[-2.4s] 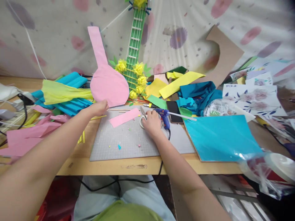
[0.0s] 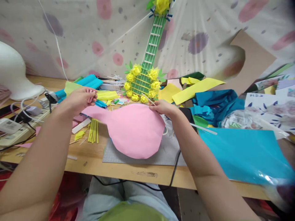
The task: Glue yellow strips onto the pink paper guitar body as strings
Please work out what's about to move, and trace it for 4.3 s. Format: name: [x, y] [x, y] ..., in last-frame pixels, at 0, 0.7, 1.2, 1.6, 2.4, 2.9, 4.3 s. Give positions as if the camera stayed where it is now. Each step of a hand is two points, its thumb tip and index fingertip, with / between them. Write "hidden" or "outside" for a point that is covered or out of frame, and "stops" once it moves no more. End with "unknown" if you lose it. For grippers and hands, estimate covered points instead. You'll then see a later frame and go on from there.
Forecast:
pink paper guitar body: [135, 129] [139, 135] stops
long wooden stick: [149, 100] [152, 114] stops
bunch of short pink sticks: [94, 96] [115, 113] [113, 113] [109, 112] [109, 112] [109, 112] [112, 113]
left hand: [97, 96]/[97, 95] [117, 114]/[115, 114] [117, 113]/[111, 113] [113, 111]/[110, 112] [111, 110]/[108, 109] [109, 108]/[106, 107] [113, 115]/[110, 113]
right hand: [150, 107]/[152, 111] [153, 119]/[155, 123] stops

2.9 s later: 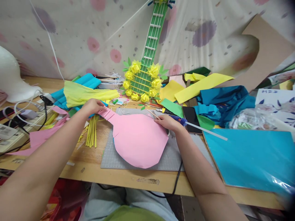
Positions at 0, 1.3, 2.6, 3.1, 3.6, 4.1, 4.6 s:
pink paper guitar body: [139, 139] [139, 138] [132, 122] [119, 81] [120, 85] stops
long wooden stick: [153, 114] [153, 114] [159, 103] [145, 80] [143, 86] [143, 111] [145, 114]
bunch of short pink sticks: [107, 113] [110, 115] hidden hidden [120, 114] [128, 117] [121, 122]
left hand: [107, 109]/[104, 108] [111, 117]/[108, 115] unknown
right hand: [154, 120]/[156, 125] [154, 120]/[157, 125] [154, 110]/[153, 113] [142, 85]/[141, 87] [141, 89]/[141, 90] [147, 114]/[147, 116] [152, 118]/[149, 115]

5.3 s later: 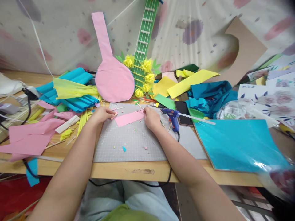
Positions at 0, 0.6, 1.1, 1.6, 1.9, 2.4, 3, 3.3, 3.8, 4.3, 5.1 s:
long wooden stick: [140, 107] [136, 111] [134, 112] [143, 102] [145, 110] [137, 134] [145, 126] [134, 115] [135, 107] [131, 111] [132, 116]
short wooden stick piece: [114, 117] [109, 107] [119, 120] [132, 150] [132, 150] [132, 150] [132, 150] [91, 162] [76, 164] [63, 165] [63, 165]
left hand: [116, 117]/[116, 115] [111, 109]/[111, 110] [123, 117]/[125, 116] [126, 115]/[126, 114] [127, 112]/[127, 112] [105, 104]/[104, 107] [107, 106]/[106, 106] [109, 98]/[109, 98] [115, 117]/[113, 118] [127, 111]/[125, 111] [128, 113]/[128, 114]
right hand: [147, 114]/[143, 113] [140, 113]/[140, 112] [140, 114]/[138, 113] [147, 103]/[144, 104] [147, 102]/[147, 104] [136, 126]/[137, 122] [143, 119]/[145, 116] [134, 112]/[139, 111] [136, 112]/[136, 114] [135, 114]/[133, 115] [134, 118]/[134, 118]

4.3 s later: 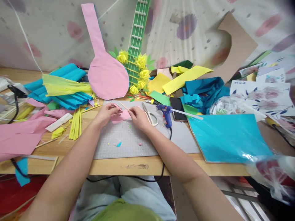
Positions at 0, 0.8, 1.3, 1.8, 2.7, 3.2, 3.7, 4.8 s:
white-handled scissors: [149, 114] [149, 114] [149, 114] [149, 114] [149, 114] [149, 114] [145, 115] [138, 114]
long wooden stick: [125, 108] [126, 113] [126, 114] [126, 113] [128, 115] [128, 114] [123, 98] [124, 94]
left hand: [121, 108]/[119, 108] [122, 110]/[123, 111] [124, 110]/[122, 111] [123, 109]/[122, 109] [127, 116]/[127, 117] [127, 114]/[126, 116] [116, 107]/[117, 108] [122, 107]/[122, 110]
right hand: [129, 111]/[128, 112] [129, 115]/[129, 115] [128, 114]/[130, 115] [129, 114]/[131, 115] [129, 116]/[130, 116] [128, 114]/[129, 115] [144, 114]/[145, 112] [135, 121]/[141, 117]

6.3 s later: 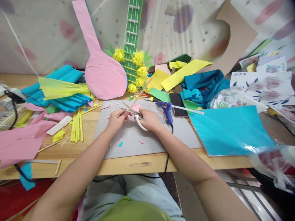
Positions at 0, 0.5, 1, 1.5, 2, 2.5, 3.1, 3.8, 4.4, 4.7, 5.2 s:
white-handled scissors: [137, 115] [137, 115] [136, 116] [136, 116] [137, 116] [137, 116] [135, 117] [136, 116] [139, 114] [145, 112] [153, 115]
long wooden stick: [139, 96] [138, 96] [140, 96] [138, 96] [139, 95] [140, 97] [138, 94] [140, 98] [125, 88] [125, 97] [129, 111]
left hand: [129, 113]/[131, 114] [129, 113]/[131, 115] [128, 114]/[130, 119] [129, 114]/[131, 115] [129, 114]/[131, 119] [129, 114]/[131, 119] [129, 113]/[131, 116] [128, 115]/[130, 121] [120, 108]/[123, 111] [119, 109]/[120, 108] [129, 113]/[127, 117]
right hand: [136, 117]/[139, 116] [136, 118]/[139, 117] [136, 118]/[139, 116] [135, 118]/[139, 116] [136, 118]/[139, 116] [137, 118]/[139, 116] [135, 118]/[139, 117] [136, 118]/[139, 117] [137, 117]/[142, 114] [145, 116]/[151, 111] [131, 106]/[134, 109]

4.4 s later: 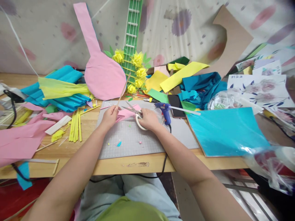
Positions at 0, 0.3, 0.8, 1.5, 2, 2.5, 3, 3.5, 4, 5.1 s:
white-handled scissors: [137, 114] [143, 113] [151, 115] [151, 115] [151, 115] [151, 115] [151, 115] [151, 115] [141, 117] [138, 116]
long wooden stick: [124, 89] [123, 97] [127, 112] [126, 111] [126, 109] [124, 112] [123, 110] [131, 101] hidden hidden
left hand: [119, 108]/[121, 111] [118, 109]/[119, 109] [127, 114]/[125, 118] [124, 110]/[123, 118] [123, 109]/[122, 116] [126, 113]/[123, 117] [119, 115]/[120, 118] [117, 113]/[116, 114] [121, 111]/[120, 111] [128, 114]/[127, 113]
right hand: [136, 117]/[140, 114] [143, 117]/[149, 112] [129, 106]/[132, 110] [128, 107]/[130, 113] [128, 105]/[130, 109] [123, 108]/[128, 109] [122, 106]/[125, 111] [133, 97]/[135, 100] [141, 112]/[144, 109] [137, 120]/[142, 112]

